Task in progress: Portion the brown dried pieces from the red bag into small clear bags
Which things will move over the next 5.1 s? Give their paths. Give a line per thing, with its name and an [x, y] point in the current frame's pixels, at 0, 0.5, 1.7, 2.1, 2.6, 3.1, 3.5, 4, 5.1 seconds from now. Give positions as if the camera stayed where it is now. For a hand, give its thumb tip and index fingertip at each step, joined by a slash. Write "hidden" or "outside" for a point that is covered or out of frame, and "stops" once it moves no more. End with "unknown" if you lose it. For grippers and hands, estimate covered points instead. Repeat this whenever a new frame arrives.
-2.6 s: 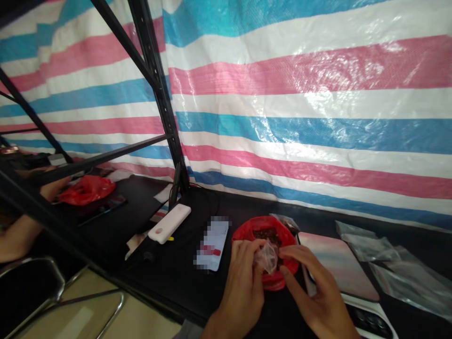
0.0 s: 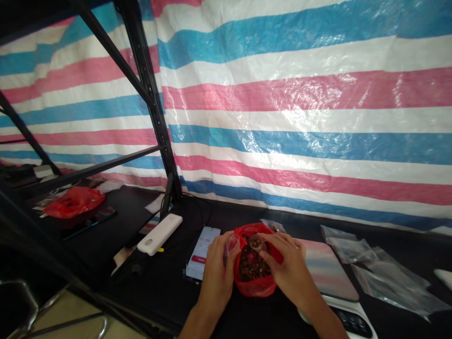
small clear zip bag: [232, 246] [243, 257] [247, 263] [238, 271] [232, 268] [228, 261] [222, 259] [226, 260] [241, 263]
small clear scoop cup: [256, 245] [249, 251] [252, 256] [261, 253] [264, 263] [256, 256] [256, 259] [256, 262] [247, 256]
left hand: [233, 248]/[233, 234] [241, 259]/[244, 238] [253, 267]/[252, 245] [240, 267]/[235, 254] [241, 275]/[234, 255] [238, 270]/[232, 250] [231, 262]/[225, 246] [237, 262]/[231, 248] [242, 269]/[240, 247]
right hand: [263, 248]/[256, 236] [256, 258]/[246, 241] [252, 259]/[245, 246] [268, 253]/[258, 246] [276, 265]/[256, 256] [265, 260]/[251, 250] [268, 264]/[248, 253] [266, 269]/[246, 257] [255, 260]/[244, 248]

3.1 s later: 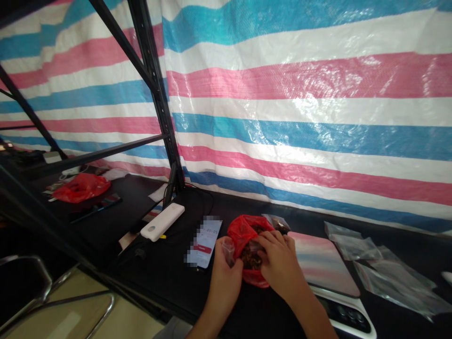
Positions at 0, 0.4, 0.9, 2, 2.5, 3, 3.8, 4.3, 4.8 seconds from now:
small clear zip bag: [228, 250] [222, 249] [226, 250] [241, 253] [239, 255] [238, 256] [236, 269] [229, 259] [224, 253]
small clear scoop cup: [256, 248] [256, 251] [256, 253] [247, 247] [245, 251] [241, 249] [262, 257] [249, 250] [247, 242]
left hand: [238, 260]/[232, 240] [231, 252]/[226, 237] [238, 253]/[231, 238] [242, 259]/[241, 238] [244, 257]/[236, 234] [243, 255]/[239, 241] [245, 264]/[239, 263] [241, 257]/[233, 256] [238, 245]/[232, 245]
right hand: [265, 251]/[251, 242] [268, 256]/[249, 244] [266, 260]/[246, 248] [255, 251]/[245, 239] [248, 252]/[235, 242] [245, 251]/[237, 240] [276, 263]/[256, 250] [260, 257]/[246, 245] [260, 250]/[249, 236]

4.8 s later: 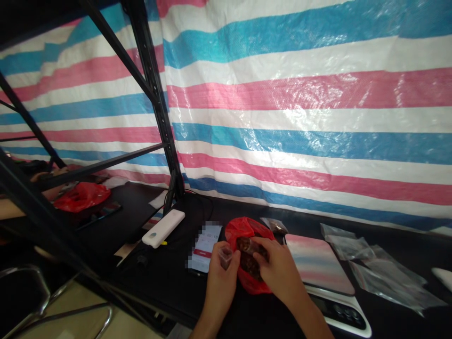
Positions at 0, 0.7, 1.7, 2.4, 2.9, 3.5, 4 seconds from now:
small clear zip bag: [225, 257] [234, 260] [227, 262] [225, 244] [224, 248] [225, 254] [236, 258]
small clear scoop cup: [246, 246] [243, 251] [260, 249] [254, 242] [250, 248] [257, 244] [242, 252]
left hand: [238, 248]/[232, 249] [245, 259]/[237, 245] [237, 254]/[227, 249] [234, 242]/[228, 240] [237, 241]/[230, 242] [235, 246]/[231, 248] [241, 256]/[236, 245]
right hand: [259, 253]/[248, 240] [252, 254]/[238, 242] [265, 250]/[254, 241] [263, 248]/[251, 239] [257, 251]/[248, 242] [266, 248]/[259, 236] [254, 256]/[238, 244]

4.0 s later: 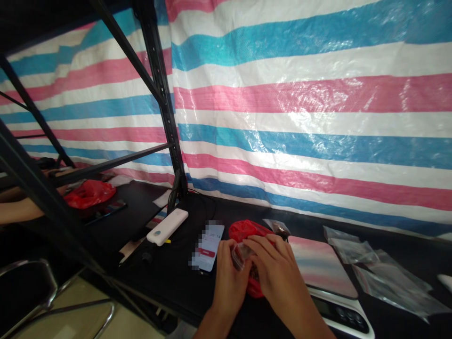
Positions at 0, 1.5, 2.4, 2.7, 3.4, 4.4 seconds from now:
small clear zip bag: [239, 257] [237, 258] [237, 256] [247, 256] [237, 255] [342, 264]
small clear scoop cup: [245, 251] [242, 253] [256, 249] [257, 249] hidden [256, 247]
left hand: [244, 256]/[239, 245] [243, 257]/[238, 245] [235, 252]/[237, 245] [240, 251]/[244, 245] [241, 255]/[232, 240] [282, 306]/[298, 309]
right hand: [257, 255]/[241, 243] [254, 256]/[238, 243] [262, 255]/[252, 242] [263, 251]/[254, 244] [248, 264]/[244, 265] [338, 236]/[335, 236]

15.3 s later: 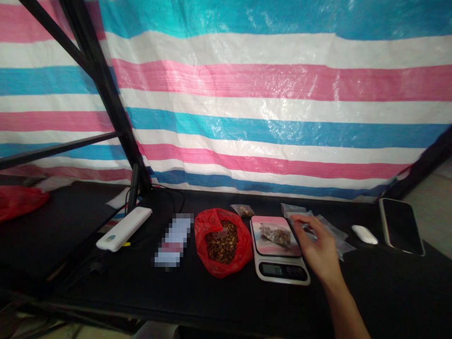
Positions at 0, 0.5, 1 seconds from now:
small clear zip bag: [275, 234] [275, 234] [244, 234]
right hand: [296, 222]/[291, 220] [277, 231]/[274, 222] [250, 238]/[248, 231]

